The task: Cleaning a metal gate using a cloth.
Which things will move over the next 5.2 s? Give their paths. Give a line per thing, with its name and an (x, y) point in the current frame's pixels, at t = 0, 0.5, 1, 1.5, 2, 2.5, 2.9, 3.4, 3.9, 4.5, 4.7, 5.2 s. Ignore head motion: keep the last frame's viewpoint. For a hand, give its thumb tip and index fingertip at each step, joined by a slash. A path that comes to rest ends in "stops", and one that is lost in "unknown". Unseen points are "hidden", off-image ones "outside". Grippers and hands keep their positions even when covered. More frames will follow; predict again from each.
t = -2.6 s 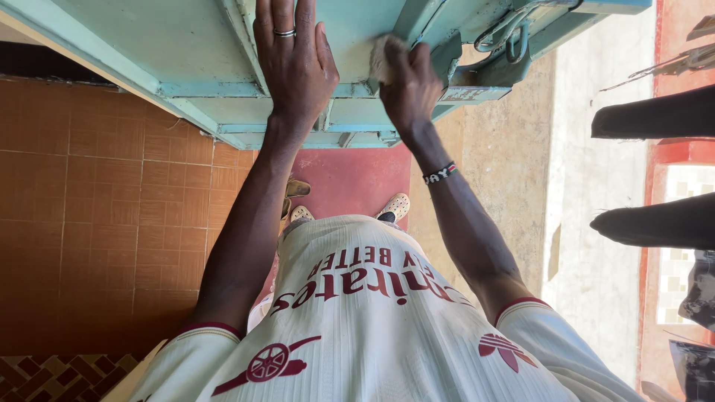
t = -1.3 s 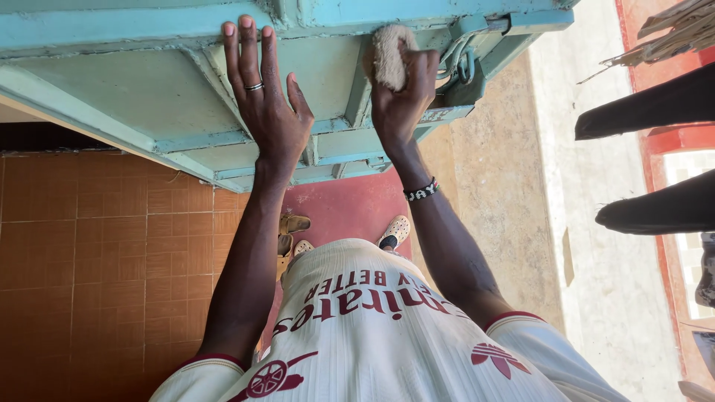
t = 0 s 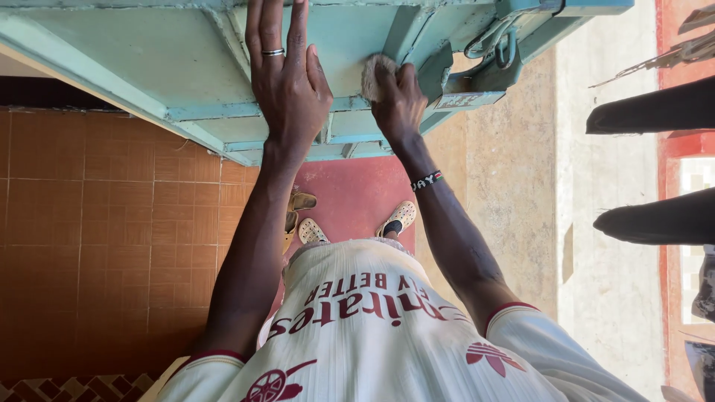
grey-beige cloth: (377, 76) (377, 103) (345, 105) (355, 106) (367, 103) (338, 107) (350, 62) (347, 106) (373, 109) (392, 110) (359, 111) (386, 108)
left hand: (307, 47)/outside (334, 59)/(335, 27) (262, 59)/(233, 12) (268, 45)/(246, 4) (328, 50)/(323, 6) (334, 45)/(326, 5) (331, 40)/(328, 1) (322, 44)/outside (319, 46)/(336, 3) (324, 51)/(334, 5) (325, 51)/(334, 1) (336, 48)/(335, 9)
right hand: (381, 83)/(380, 65) (379, 114)/(379, 97) (346, 117)/(354, 103) (348, 115)/(356, 98) (366, 112)/(368, 97) (335, 120)/(342, 102) (344, 83)/(356, 55) (343, 110)/(349, 98) (375, 120)/(379, 99) (385, 117)/(392, 100) (356, 122)/(362, 102) (382, 120)/(389, 101)

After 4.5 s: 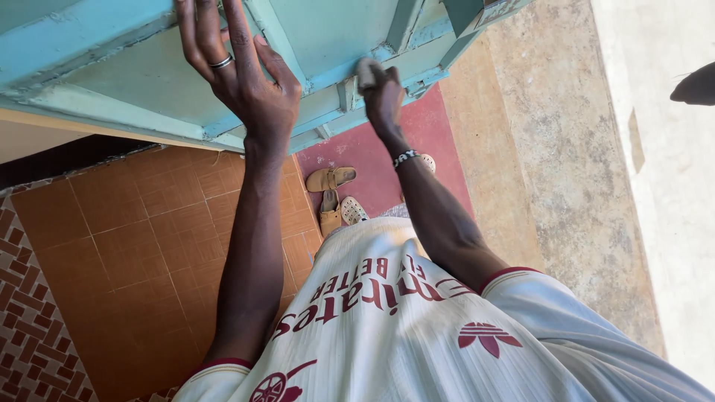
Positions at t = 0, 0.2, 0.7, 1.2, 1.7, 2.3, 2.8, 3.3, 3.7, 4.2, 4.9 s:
grey-beige cloth: (366, 74) (333, 87) (360, 74) (368, 74) (342, 100) (309, 85) (291, 45) (276, 17) (274, 20) outside outside
left hand: (249, 47)/outside (249, 48)/outside (259, 39)/(231, 0) (260, 40)/(238, 1) (244, 47)/outside (249, 45)/outside (242, 31)/outside (231, 32)/outside (221, 48)/outside (219, 43)/outside (218, 47)/(186, 3)
right hand: (362, 84)/(363, 63) (335, 100)/(334, 77) (361, 88)/(360, 65) (370, 86)/(370, 63) (344, 113)/(340, 90) (314, 102)/(310, 80) (288, 57)/(290, 41) (267, 12)/(261, 17) (286, 5)/(272, 3) outside (374, 1)/outside

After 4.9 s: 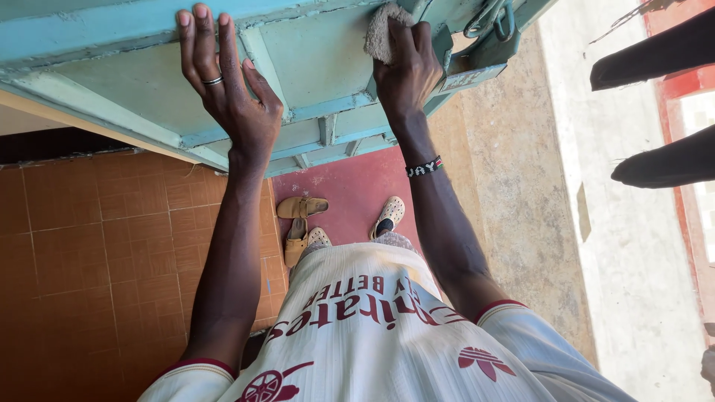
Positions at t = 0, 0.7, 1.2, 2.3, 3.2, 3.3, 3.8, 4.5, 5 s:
grey-beige cloth: (384, 31) (366, 102) (357, 106) (311, 118) (324, 100) (325, 104) (326, 110) (321, 103) (283, 59)
left hand: (239, 59)/(221, 17) (253, 59)/(238, 21) (262, 53)/(252, 13) (259, 55)/(244, 16) (265, 62)/(256, 20) (268, 62)/(259, 22) (264, 61)/(254, 18) (258, 57)/(245, 19) (242, 55)/(218, 24)
right hand: (384, 45)/(393, 21) (366, 108)/(369, 100) (359, 119)/(359, 102) (308, 125)/(312, 118) (327, 92)/(323, 94) (325, 93)/(321, 98) (328, 99)/(325, 99) (324, 91)/(321, 92) (278, 45)/(271, 51)

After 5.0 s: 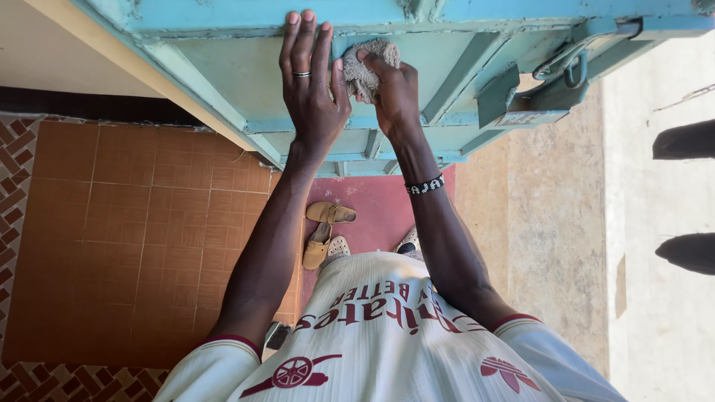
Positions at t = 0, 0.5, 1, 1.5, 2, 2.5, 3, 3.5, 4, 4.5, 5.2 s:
grey-beige cloth: (366, 67) (351, 69) (366, 108) (378, 121) (417, 120) (427, 111) (466, 63) (360, 67) (424, 67) (382, 115) (378, 116)
left hand: (334, 55)/(325, 24) (341, 64)/(318, 27) (360, 50)/(344, 16) (359, 61)/(354, 24) (350, 60)/(344, 18) (350, 58)/(342, 18) (351, 61)/(344, 23) (339, 67)/(332, 29) (365, 64)/(359, 24) (368, 66)/(365, 26) (360, 66)/(366, 27)
right hand: (366, 53)/(357, 57) (346, 78)/(352, 67) (359, 121)/(363, 105) (381, 134)/(379, 113) (415, 130)/(420, 111) (437, 102)/(432, 107) (479, 53)/(467, 62) (354, 85)/(358, 63) (416, 82)/(431, 57) (383, 130)/(385, 108) (373, 126)/(379, 113)

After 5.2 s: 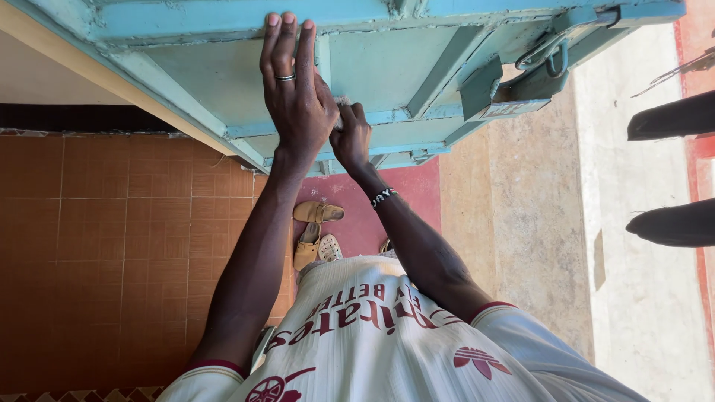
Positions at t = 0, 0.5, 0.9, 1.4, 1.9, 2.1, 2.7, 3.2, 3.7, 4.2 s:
grey-beige cloth: (340, 113) (394, 120) (332, 119) (337, 83) (302, 110) (309, 79) (322, 55) (326, 84) (325, 109) (325, 65)
left hand: (307, 65)/(305, 24) (310, 64)/(302, 25) (296, 82)/(304, 34) (309, 110)/(316, 108) (307, 103)/(301, 99) (321, 85)/(304, 86) (336, 64)/(311, 54) (345, 90)/(318, 84) (328, 108)/(317, 110) (329, 70)/(315, 58)
right hand: (335, 124)/(340, 110) (390, 130)/(392, 113) (329, 137)/(332, 116) (339, 90)/(338, 85) (382, 73)/(377, 39) (378, 58)/(353, 12) (373, 54)/(358, 17) (372, 49)/(362, 17) (373, 50)/(359, 22) (374, 50)/(365, 31)

